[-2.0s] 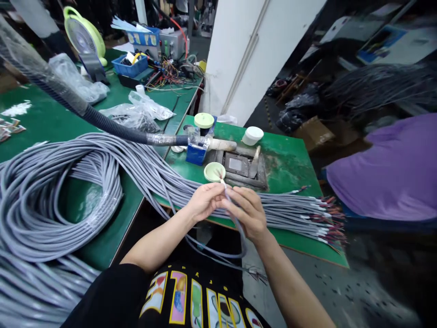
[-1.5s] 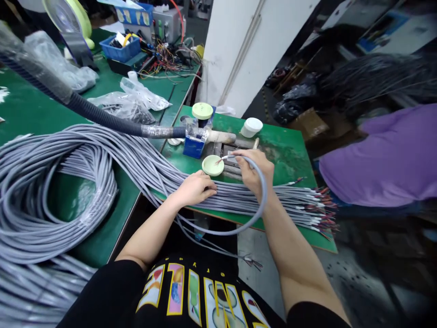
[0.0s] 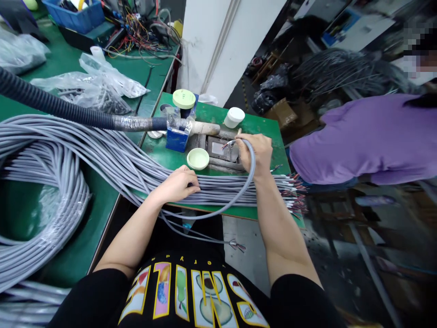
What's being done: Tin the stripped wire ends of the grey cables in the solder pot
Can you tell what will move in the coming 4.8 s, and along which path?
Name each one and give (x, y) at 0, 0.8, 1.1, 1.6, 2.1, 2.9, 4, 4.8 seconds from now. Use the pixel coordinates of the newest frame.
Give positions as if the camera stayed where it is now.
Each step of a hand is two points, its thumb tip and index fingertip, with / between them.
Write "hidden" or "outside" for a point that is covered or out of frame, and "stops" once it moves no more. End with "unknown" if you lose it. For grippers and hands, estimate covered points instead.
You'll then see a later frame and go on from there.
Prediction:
grey cable with stripped wire ends: (247, 184) (237, 176) (243, 178) (248, 245) (247, 249) (247, 251) (250, 254) (221, 241)
left hand: (201, 189)/(198, 191) (201, 189)/(199, 191) (201, 189)/(201, 189) (231, 193)/(234, 199) (245, 215)/(238, 225) (240, 202)/(232, 207) (243, 205)/(236, 216) (233, 205)/(232, 203)
right hand: (236, 140)/(234, 138) (230, 139)/(228, 139) (235, 140)/(233, 139) (236, 218)/(231, 213) (236, 224)/(235, 230) (237, 223)/(232, 228) (230, 225)/(230, 234) (233, 242)/(227, 241)

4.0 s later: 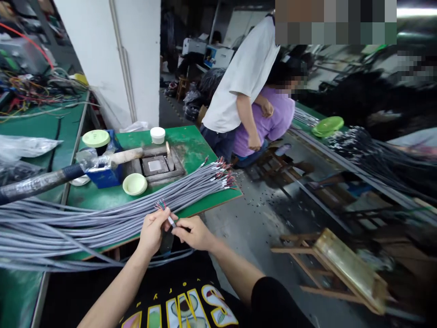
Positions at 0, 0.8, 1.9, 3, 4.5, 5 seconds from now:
grey cable with stripped wire ends: hidden hidden (197, 215) (187, 251) (192, 240) (175, 235)
left hand: (171, 208)/(175, 220) (178, 210)/(178, 209) (187, 219)/(191, 211) (178, 202)/(172, 201) (186, 216)/(186, 216) (180, 214)/(178, 215)
right hand: (172, 231)/(178, 239) (190, 243)/(188, 246) (205, 195)/(205, 202) (178, 224)/(181, 233) (189, 211)/(181, 212) (184, 215)/(178, 213)

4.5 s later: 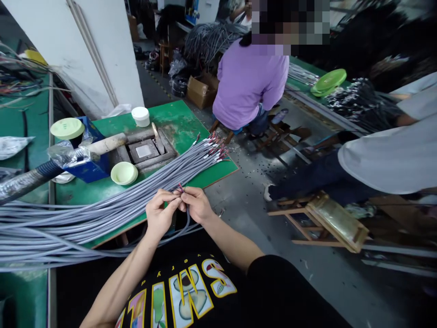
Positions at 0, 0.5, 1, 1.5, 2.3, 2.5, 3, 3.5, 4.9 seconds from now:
grey cable with stripped wire ends: (188, 221) (170, 219) (167, 223) (158, 219) (154, 202) (163, 191) (166, 189) (178, 173) (172, 190)
left hand: (180, 199)/(180, 199) (171, 199)/(171, 200) (164, 197)/(165, 200) (137, 190)/(142, 193) (142, 190)/(144, 190) (150, 192)/(151, 191) (151, 193)/(153, 192) (154, 193)/(153, 190) (151, 189)/(152, 183)
right hand: (182, 194)/(174, 195) (177, 199)/(170, 198) (168, 197)/(168, 197) (137, 188)/(143, 188) (117, 172)/(124, 173) (118, 169)/(123, 171) (118, 175)/(123, 174) (141, 149)/(144, 148) (147, 163)/(157, 165)

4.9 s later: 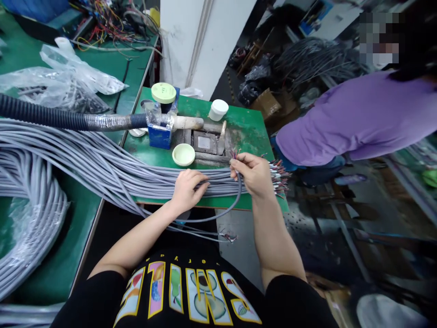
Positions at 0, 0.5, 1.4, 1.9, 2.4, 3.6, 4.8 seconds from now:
grey cable with stripped wire ends: (237, 199) (236, 223) (225, 225) (227, 228) (221, 224) (220, 229) (214, 226)
left hand: (210, 183)/(211, 178) (228, 193)/(229, 184) (222, 192)/(223, 185) (228, 205)/(230, 203) (224, 201)/(223, 202) (231, 210)/(222, 208) (210, 193)/(211, 194)
right hand: (228, 160)/(231, 165) (241, 182)/(238, 184) (225, 198)/(222, 199) (231, 187)/(229, 195) (230, 186)/(227, 186) (228, 184)/(229, 192) (229, 194)/(225, 192)

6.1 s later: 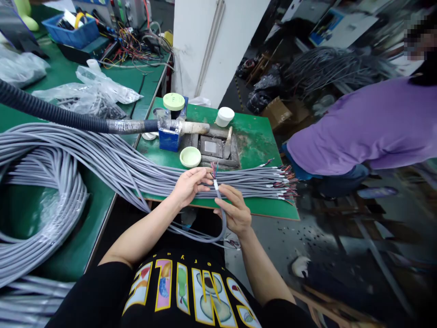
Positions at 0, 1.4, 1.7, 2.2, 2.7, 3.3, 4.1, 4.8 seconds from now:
grey cable with stripped wire ends: (224, 221) (218, 180) (215, 177) (230, 162) (226, 156) (223, 157) (239, 238) (235, 230)
left hand: (210, 171)/(211, 172) (223, 215)/(227, 204) (220, 212)/(225, 202) (219, 210)/(223, 204) (219, 211)/(224, 203) (219, 212)/(225, 203) (228, 196)/(225, 205) (226, 195)/(220, 194)
right hand: (216, 208)/(215, 201) (194, 143)/(192, 145) (189, 143)/(188, 146) (212, 130)/(211, 133) (222, 129)/(220, 133) (221, 131)/(219, 134) (231, 220)/(228, 214) (227, 209)/(222, 211)

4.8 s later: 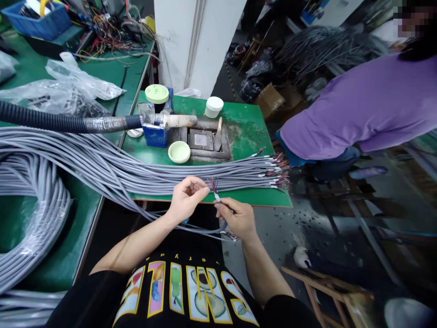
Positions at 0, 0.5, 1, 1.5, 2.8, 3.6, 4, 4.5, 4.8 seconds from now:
grey cable with stripped wire ends: (224, 224) (224, 223) (223, 220) (220, 211) (226, 175) (230, 204) (235, 210) (251, 237) (213, 233)
left hand: (213, 190)/(208, 189) (212, 185)/(208, 184) (212, 184)/(206, 187) (210, 181)/(204, 184) (202, 183)/(204, 182) (203, 183)/(203, 183) (204, 183)/(204, 184) (205, 185)/(206, 186) (210, 195)/(209, 192)
right hand: (216, 204)/(212, 205) (212, 203)/(209, 205) (210, 200)/(208, 189) (210, 180)/(209, 184) (207, 140)/(209, 141) (219, 162)/(221, 178) (224, 171)/(227, 185) (262, 197)/(254, 204) (249, 231)/(253, 244)

